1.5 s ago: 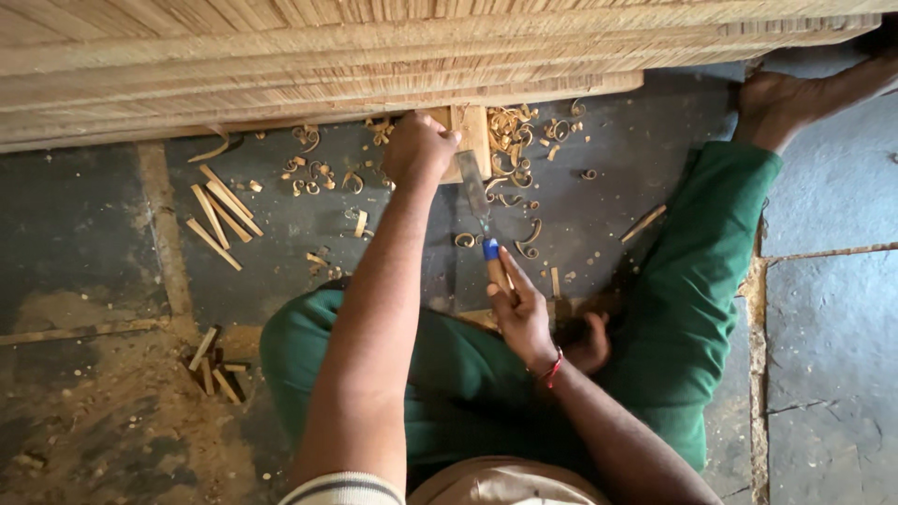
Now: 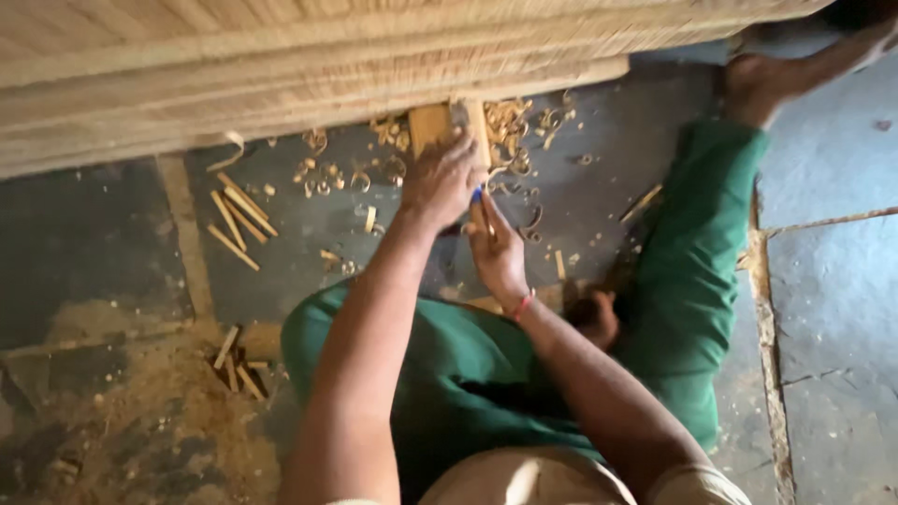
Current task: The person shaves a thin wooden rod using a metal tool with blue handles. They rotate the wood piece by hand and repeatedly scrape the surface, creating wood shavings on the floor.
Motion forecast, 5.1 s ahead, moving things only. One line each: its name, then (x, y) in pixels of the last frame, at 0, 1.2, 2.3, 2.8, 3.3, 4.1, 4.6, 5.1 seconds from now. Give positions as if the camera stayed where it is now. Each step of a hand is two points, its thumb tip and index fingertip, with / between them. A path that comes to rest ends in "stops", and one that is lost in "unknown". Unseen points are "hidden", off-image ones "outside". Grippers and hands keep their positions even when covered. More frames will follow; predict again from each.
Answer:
chisel with blue-collared wooden handle: (473, 178) (475, 188) (500, 172) (497, 220) (507, 220) (528, 229) (534, 221) (505, 223)
left hand: (492, 181)/(479, 144) (499, 192)/(477, 145) (507, 182)/(488, 133) (515, 230)/(495, 176) (524, 226)/(511, 179) (496, 147)/(477, 143) (459, 141)/(458, 147) (464, 136)/(457, 141)
right hand: (478, 235)/(492, 201) (481, 242)/(494, 210) (493, 228)/(505, 194) (498, 274)/(513, 237) (507, 273)/(524, 240) (529, 286)/(543, 250) (533, 280)/(550, 246) (511, 282)/(524, 247)

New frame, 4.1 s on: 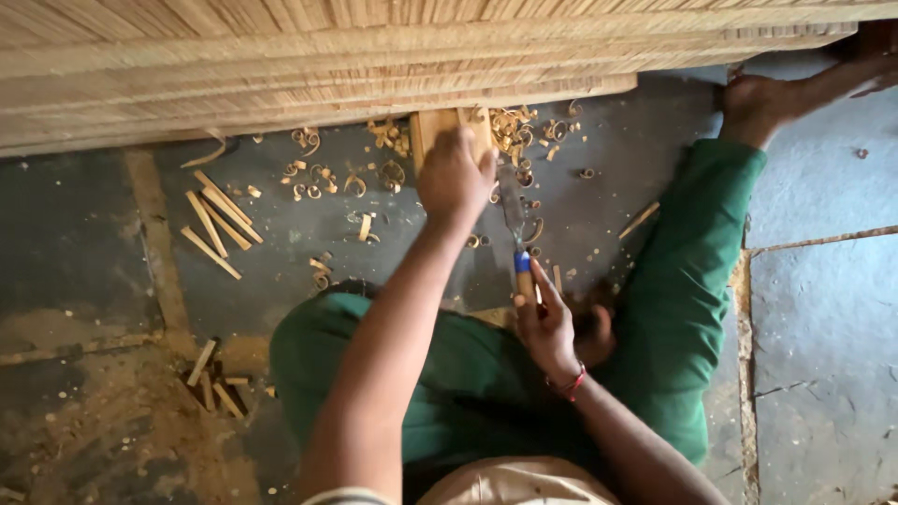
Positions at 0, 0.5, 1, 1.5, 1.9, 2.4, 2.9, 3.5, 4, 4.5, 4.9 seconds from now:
chisel with blue-collared wooden handle: (518, 240) (525, 232) (495, 232) (486, 232) (483, 231) (489, 222) (480, 227) (483, 222) (467, 185) (505, 229) (503, 228)
left hand: (490, 154)/(469, 148) (450, 144)/(448, 150) (455, 138)/(447, 142) (480, 170)/(467, 166) (493, 220)/(480, 175) (494, 224)/(481, 177) (492, 227)/(478, 184) (492, 224)/(479, 180) (482, 178)/(475, 149) (463, 140)/(448, 138) (450, 132)/(452, 136)
right hand: (517, 299)/(532, 262) (521, 293)/(540, 258) (498, 294)/(512, 258) (493, 290)/(505, 251) (498, 277)/(501, 244) (492, 282)/(506, 244) (488, 288)/(500, 250) (489, 289)/(501, 250) (476, 244)/(488, 208) (506, 283)/(525, 250) (506, 282)/(521, 249)

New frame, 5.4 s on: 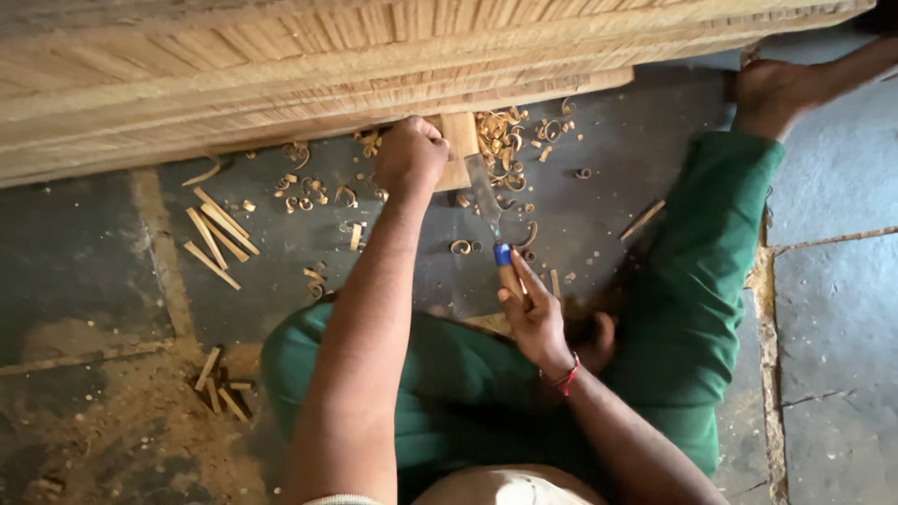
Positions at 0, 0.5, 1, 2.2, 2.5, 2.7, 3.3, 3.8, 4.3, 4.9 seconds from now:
chisel with blue-collared wooden handle: (495, 231) (476, 235) (478, 231) (483, 213) (476, 237) (477, 226) (481, 212) (465, 195) (518, 232) (505, 230)
thin wooden rod: (443, 133) (447, 134) (447, 134) (447, 134) (447, 134) (447, 134) (447, 134) (447, 134) (447, 134) (401, 135)
left hand: (441, 148)/(438, 149) (474, 182)/(461, 181) (489, 233)/(480, 195) (503, 210)/(493, 171) (491, 241)/(481, 192) (488, 238)/(478, 196) (496, 206)/(488, 168) (483, 200)/(469, 157) (439, 156)/(431, 139) (414, 156)/(408, 159)
right hand: (501, 295)/(516, 257) (485, 294)/(496, 252) (479, 289)/(494, 250) (488, 262)/(502, 225) (484, 284)/(497, 247) (481, 282)/(495, 245) (481, 257)/(497, 219) (472, 250)/(484, 214) (519, 292)/(534, 252) (507, 289)/(522, 251)

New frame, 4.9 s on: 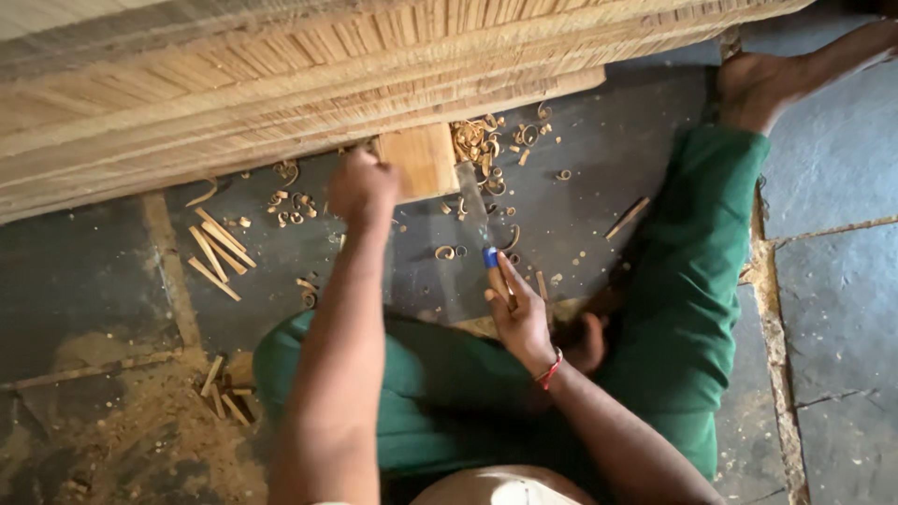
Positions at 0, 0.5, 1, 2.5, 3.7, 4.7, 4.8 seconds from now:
chisel with blue-collared wooden handle: (484, 236) (478, 241) (453, 237) (481, 233) (456, 233) (446, 187) (443, 191)
thin wooden rod: (376, 149) (421, 142) (419, 137) (420, 140) (419, 132) stops
left hand: (392, 168)/(388, 171) (434, 156)/(418, 161) (444, 157)/(420, 158) (438, 156)/(423, 158) (447, 171)/(441, 178) (451, 181)/(450, 165) (457, 180)/(453, 162)
right hand: (490, 294)/(502, 256) (484, 302)/(497, 262) (460, 295)/(474, 254) (484, 290)/(500, 254) (466, 294)/(477, 252) (447, 242)/(463, 203) (450, 247)/(465, 206)

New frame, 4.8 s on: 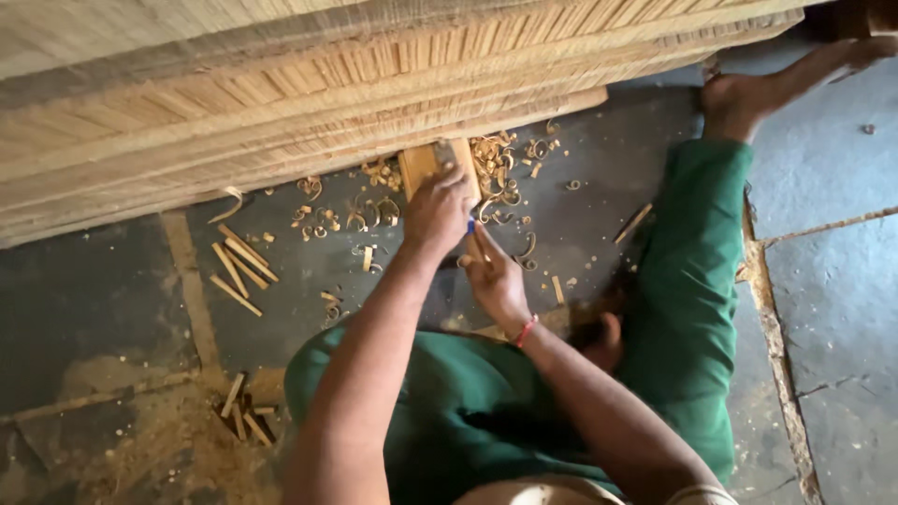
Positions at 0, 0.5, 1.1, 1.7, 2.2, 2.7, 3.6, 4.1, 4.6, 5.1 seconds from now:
chisel with blue-collared wooden handle: (463, 209) (477, 228) (519, 232) (448, 221) (492, 244) (489, 246) (483, 249) (486, 248) (485, 246) (478, 249)
thin wooden rod: (444, 154) (444, 154) (427, 186) (409, 220) (423, 221) (435, 158) (442, 157) (447, 167) (436, 166) (433, 162)
left hand: (475, 199)/(471, 182) (484, 226)/(479, 194) (451, 171)/(459, 152) (398, 216)/(407, 215) (423, 218)/(419, 214) (447, 164)/(438, 168) (448, 162)/(435, 170) (437, 161)/(444, 161) (449, 168)/(437, 176) (451, 170)/(429, 172)
right hand: (472, 262)/(485, 222) (486, 283)/(495, 246) (518, 287)/(534, 253) (469, 273)/(475, 234) (501, 291)/(511, 254) (504, 299)/(507, 259) (492, 298)/(502, 262) (497, 298)/(505, 261) (496, 299)/(505, 263) (493, 299)/(497, 263)

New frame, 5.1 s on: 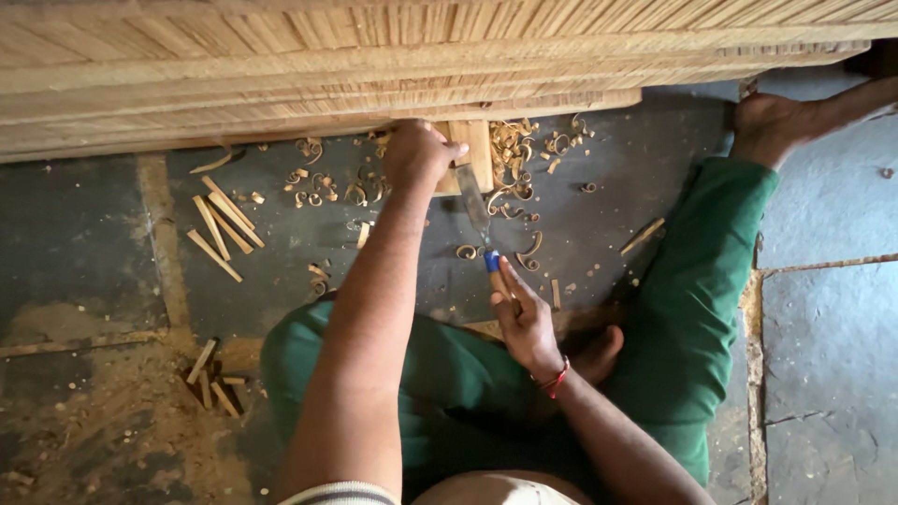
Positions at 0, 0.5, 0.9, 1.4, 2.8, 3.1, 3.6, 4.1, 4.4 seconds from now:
chisel with blue-collared wooden handle: (485, 240) (483, 219) (482, 206) (482, 238) (481, 240) (473, 230) (471, 206) (473, 225) (475, 208)
left hand: (466, 149)/(441, 148) (493, 214)/(481, 177) (493, 199)/(483, 163) (489, 233)/(477, 194) (490, 238)/(484, 199) (480, 226)/(476, 191) (469, 180)/(473, 161) (480, 221)/(477, 185) (473, 194)/(474, 163)
right hand: (494, 295)/(503, 258) (495, 276)/(504, 235) (492, 268)/(502, 229) (492, 296)/(502, 255) (487, 294)/(499, 255) (478, 283)/(491, 244) (473, 245)/(484, 209) (478, 282)/(489, 241) (477, 257)/(489, 217)

